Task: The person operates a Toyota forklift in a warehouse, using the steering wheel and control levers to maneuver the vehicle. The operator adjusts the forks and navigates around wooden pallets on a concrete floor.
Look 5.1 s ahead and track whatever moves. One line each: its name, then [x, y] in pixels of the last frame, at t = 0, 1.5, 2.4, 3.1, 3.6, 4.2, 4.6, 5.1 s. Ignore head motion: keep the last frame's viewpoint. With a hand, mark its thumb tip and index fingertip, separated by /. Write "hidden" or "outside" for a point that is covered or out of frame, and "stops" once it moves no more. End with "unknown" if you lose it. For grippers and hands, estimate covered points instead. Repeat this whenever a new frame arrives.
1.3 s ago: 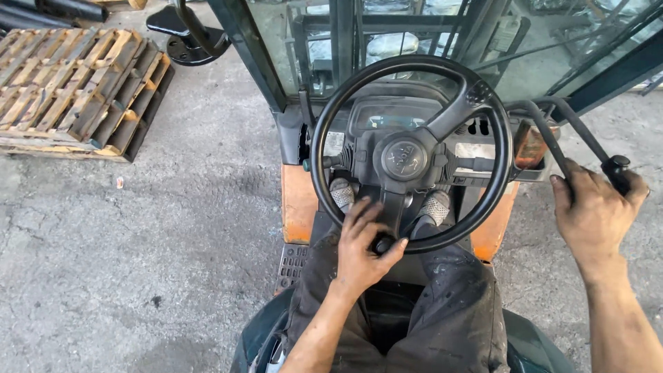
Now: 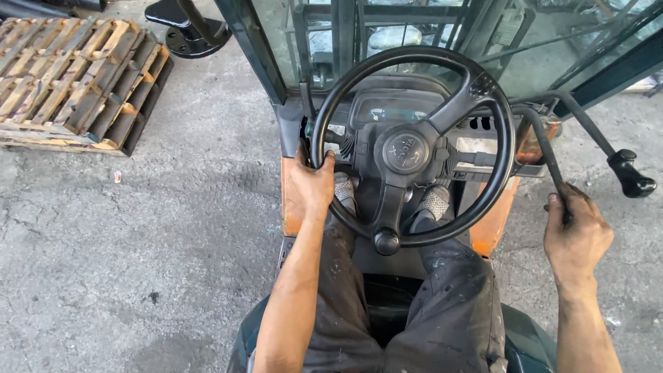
control lever with small knob: [549, 161] [541, 173] [542, 180] [548, 181] [575, 131] [566, 133] [563, 127] [563, 124]
right hand: [557, 199]/[561, 194] [547, 213]/[552, 202] [553, 223]/[556, 210] [562, 227]/[564, 214] [599, 183]/[599, 178] [583, 175]/[586, 169] [580, 173]/[587, 163] [577, 169]/[585, 160]

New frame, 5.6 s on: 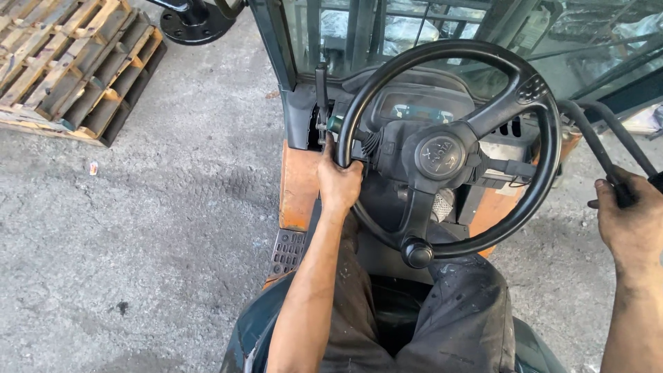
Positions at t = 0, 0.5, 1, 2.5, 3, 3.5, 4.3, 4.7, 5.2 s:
control lever with small knob: [595, 145] [593, 144] [586, 146] [601, 141] [599, 140] [602, 136] [598, 92] [600, 89] [605, 87]
left hand: [353, 163]/[327, 133] [352, 162]/[325, 133] [353, 162]/[326, 134] [351, 165]/[329, 136] [352, 165]/[331, 137] [349, 164]/[321, 137] [350, 147]/[346, 130] [351, 146]/[347, 132] [353, 145]/[331, 155]
right hand: [600, 189]/[610, 184] [597, 187]/[609, 180] [588, 188]/[601, 179] [598, 180]/[610, 171] [595, 179]/[608, 170] [602, 179]/[614, 168] [627, 130]/[629, 118] [631, 122]/[631, 111] [630, 122]/[634, 112]

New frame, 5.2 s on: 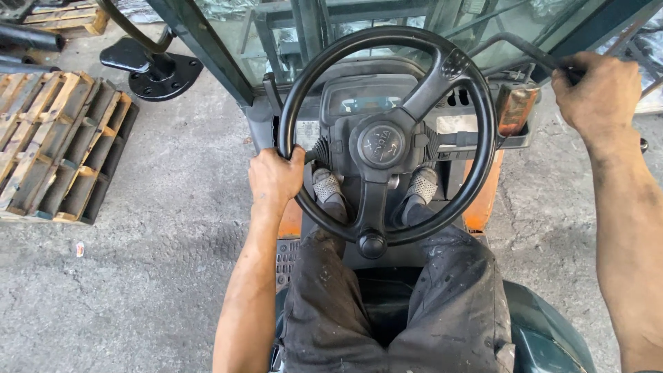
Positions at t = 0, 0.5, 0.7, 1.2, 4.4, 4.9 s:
control lever with small knob: [529, 49] [530, 48] [531, 45] [535, 67] hidden hidden
left hand: [298, 148]/[282, 161] [297, 145]/[286, 161] [297, 146]/[286, 160] [295, 150]/[286, 166] [292, 275]/[281, 272] [285, 282]/[273, 280]
right hand: [560, 78]/[562, 67] [566, 75]/[569, 65] [560, 72]/[567, 62] [552, 98]/[564, 93] unknown

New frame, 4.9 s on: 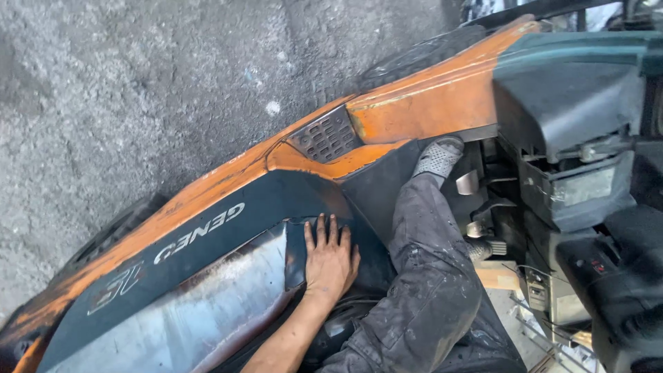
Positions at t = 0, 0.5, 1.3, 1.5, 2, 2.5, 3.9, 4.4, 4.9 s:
left hand: [357, 249]/[344, 225] [394, 276]/[372, 251] outside outside unknown

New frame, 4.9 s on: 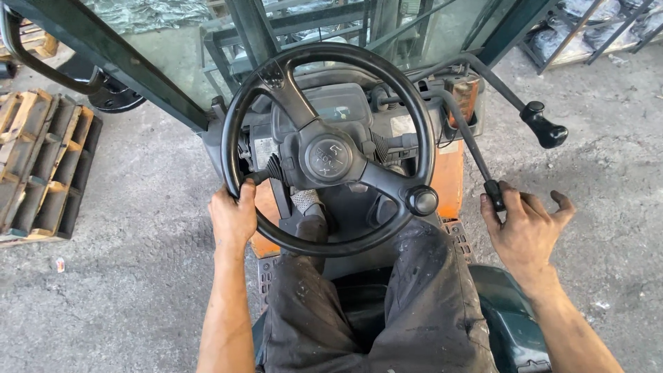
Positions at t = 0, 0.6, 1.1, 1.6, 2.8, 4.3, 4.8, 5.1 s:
control lever with small knob: [468, 140] [469, 115] [479, 101] [479, 101] [468, 60] [452, 30] [467, 84] [459, 117]
control lever with large angled grip: [509, 94] [509, 94] [506, 43] [504, 41] [495, 90] stops
left hand: [249, 180]/[243, 186] [246, 180]/[241, 186] [249, 176]/[242, 176] [249, 176]/[245, 194] [249, 173]/[243, 189] [249, 180]/[237, 167] [246, 184]/[216, 179] [246, 185]/[235, 182]
right hand: [485, 199]/[502, 194] [498, 178]/[515, 167] [565, 41]/[555, 38] [560, 37]/[552, 41] [495, 87]/[498, 85] [479, 43]/[484, 42] [475, 115]/[481, 104] [471, 154]/[477, 136]

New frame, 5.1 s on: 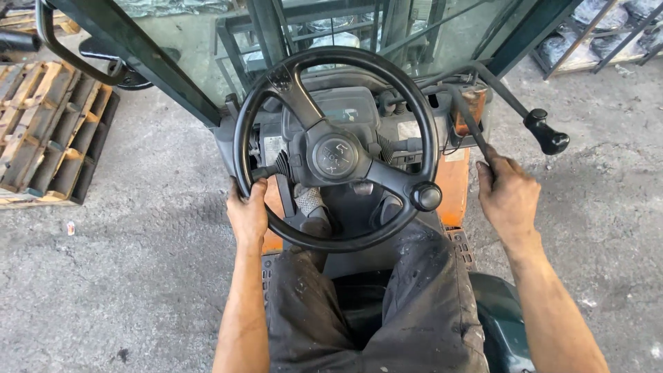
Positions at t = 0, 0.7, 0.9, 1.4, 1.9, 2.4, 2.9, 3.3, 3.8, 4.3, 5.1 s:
black steering wheel: [336, 152] [333, 155] [333, 154] [338, 157] [340, 162] [333, 178] [332, 181] [332, 176] [338, 170] [344, 163] [343, 171]
control lever with small knob: [471, 125] [467, 104] [467, 103] [469, 112] [470, 119] [469, 157] [468, 151] [468, 131] [471, 75] [469, 62] [465, 66]
left hand: [262, 180]/[251, 176] [260, 181]/[254, 176] [260, 182]/[253, 177] [264, 177]/[251, 172] [268, 186]/[251, 179] [261, 202]/[252, 197] [260, 201]/[250, 193] [259, 199]/[251, 193] [265, 193]/[257, 189] [268, 187]/[245, 177] [267, 189]/[249, 177]
right hand: [481, 162]/[488, 145] [480, 136]/[482, 123] [479, 135]/[483, 124] [480, 142]/[484, 128] [481, 159]/[486, 144] [478, 196]/[483, 179] [477, 192]/[482, 176] [478, 164]/[483, 151] [483, 100]/[492, 99] [488, 83]/[493, 77] [480, 88]/[490, 82]

